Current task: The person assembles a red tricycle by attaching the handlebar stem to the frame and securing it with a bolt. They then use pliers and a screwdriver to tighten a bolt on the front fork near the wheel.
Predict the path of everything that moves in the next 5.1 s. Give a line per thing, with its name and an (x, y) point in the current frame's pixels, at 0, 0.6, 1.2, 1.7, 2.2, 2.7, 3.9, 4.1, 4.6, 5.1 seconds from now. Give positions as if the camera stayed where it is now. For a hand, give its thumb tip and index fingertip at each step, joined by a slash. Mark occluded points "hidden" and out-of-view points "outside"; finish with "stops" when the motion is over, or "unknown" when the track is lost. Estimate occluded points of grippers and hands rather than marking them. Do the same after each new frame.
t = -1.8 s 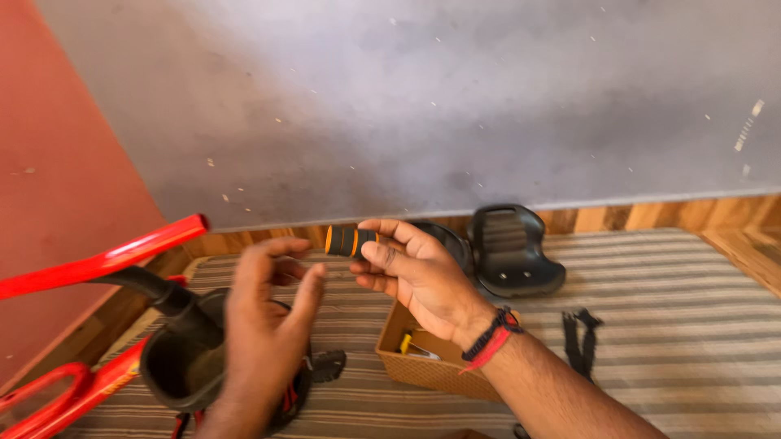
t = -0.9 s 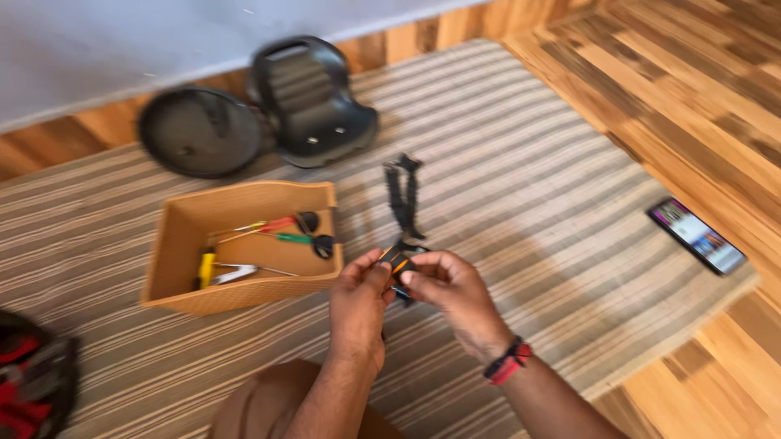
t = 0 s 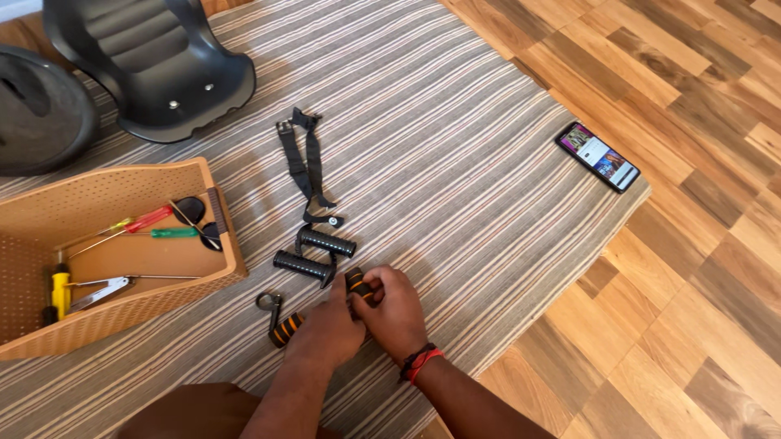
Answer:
left hand: (357, 318)/(333, 273) (363, 342)/(325, 295) (358, 323)/(354, 287) outside unknown
right hand: (352, 297)/(366, 280) (367, 283)/(377, 271) (359, 277)/(355, 254) (169, 371)/(142, 332) unknown

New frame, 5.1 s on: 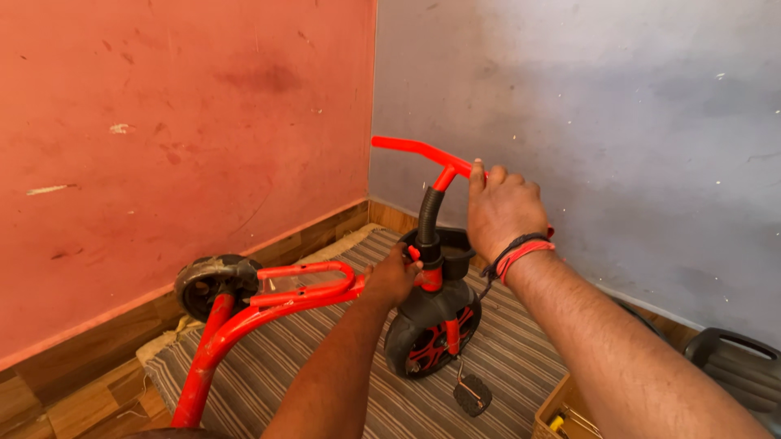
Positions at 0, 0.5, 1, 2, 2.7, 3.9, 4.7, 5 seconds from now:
red tricycle: (430, 273) (420, 281) (413, 289) (422, 294) (433, 294) stops
left hand: (423, 266)/(405, 245) (415, 266)/(408, 256) (405, 264)/(404, 258) (410, 261)/(411, 252) (424, 267)/(413, 256) (411, 255)/(407, 264) (423, 264)/(407, 254) (418, 260)/(405, 252)
right hand: (485, 206)/(479, 163) (426, 278)/(435, 245) (423, 270)/(433, 269) (409, 206)/(415, 228) (415, 223)/(414, 226) (412, 235)/(412, 245) stops

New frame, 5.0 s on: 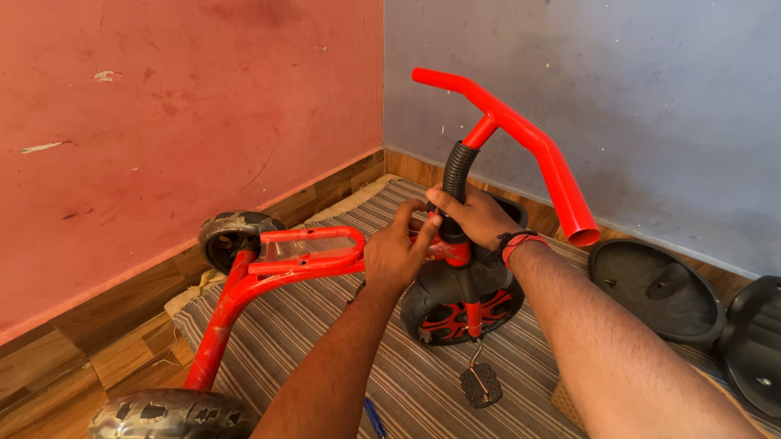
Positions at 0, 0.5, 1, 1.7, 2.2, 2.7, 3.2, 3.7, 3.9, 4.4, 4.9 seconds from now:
red tricycle: (454, 252) (455, 252) (456, 252) (456, 253) (458, 255) (453, 255) (431, 253) stops
left hand: (436, 219)/(421, 210) (437, 221)/(426, 216) (445, 231)/(429, 205) (443, 231)/(437, 213) (440, 222)/(437, 217) (434, 229)/(434, 218) (423, 214)/(429, 218) (425, 221)/(434, 222) (427, 228)/(429, 221) stops
right hand: (432, 193)/(430, 202) (432, 194)/(431, 205) (435, 194)/(433, 202) (433, 196)/(433, 206) (434, 200)/(441, 209) (423, 205)/(441, 212) (431, 199)/(449, 201) (435, 207)/(454, 210) stops

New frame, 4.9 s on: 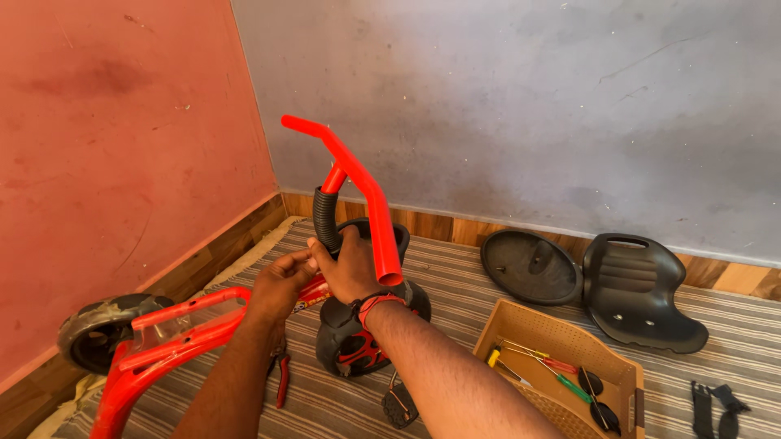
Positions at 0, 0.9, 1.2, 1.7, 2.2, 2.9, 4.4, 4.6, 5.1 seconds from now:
left hand: (315, 260)/(316, 256) (316, 257)/(316, 247) (313, 264)/(319, 259) (304, 260)/(309, 254) (310, 255)/(317, 259) (310, 253)/(319, 275) (314, 256)/(315, 258) (323, 268)/(310, 246) (321, 260)/(309, 243)
right hand: (310, 243)/(335, 244) (305, 240)/(323, 257) (317, 259)/(340, 252) (315, 254)/(350, 248) (320, 253)/(350, 251) (334, 257)/(343, 247) (334, 251)/(343, 239) stops

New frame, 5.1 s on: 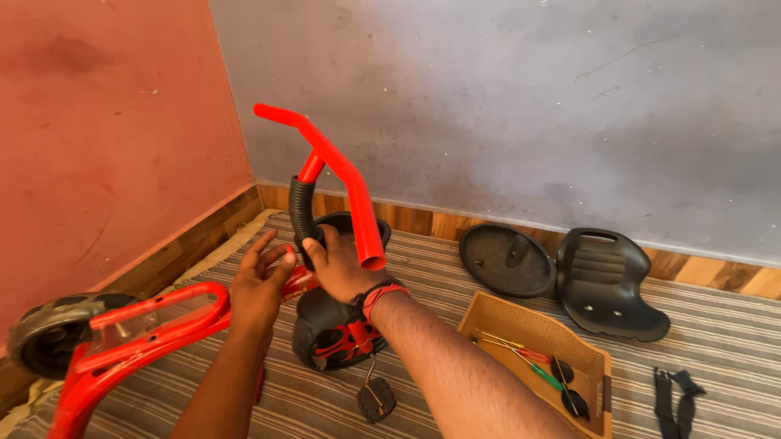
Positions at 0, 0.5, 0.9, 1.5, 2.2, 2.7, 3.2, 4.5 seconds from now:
left hand: (292, 255)/(279, 237) (291, 258)/(289, 249) (291, 263)/(285, 242) (287, 262)/(283, 243) (295, 256)/(291, 237) (294, 256)/(286, 238) (297, 251)/(299, 243) (291, 252)/(286, 239)
right hand: (305, 241)/(316, 231) (303, 245)/(317, 233) (300, 243)/(310, 232) (303, 244)/(315, 233) (305, 240)/(319, 230) (305, 243)/(317, 230) (309, 261)/(319, 231) (309, 261)/(323, 229)

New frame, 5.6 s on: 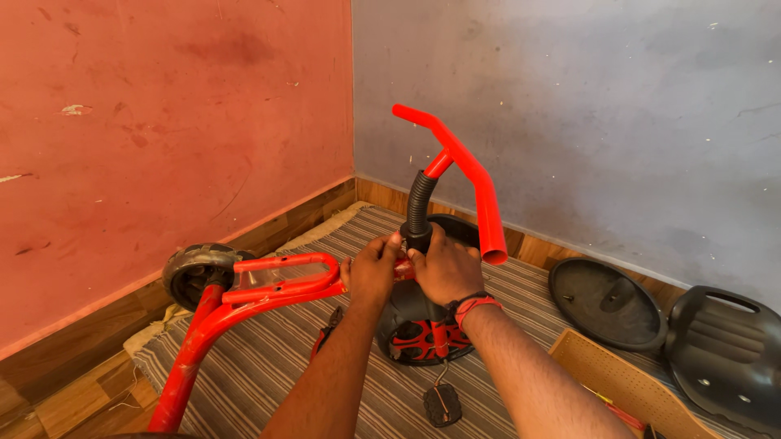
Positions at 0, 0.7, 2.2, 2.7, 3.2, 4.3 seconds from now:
right hand: (411, 254)/(429, 228) (411, 251)/(428, 226) (446, 223)/(434, 212) (422, 250)/(426, 221) (421, 245)/(426, 216) (418, 252)/(425, 221)

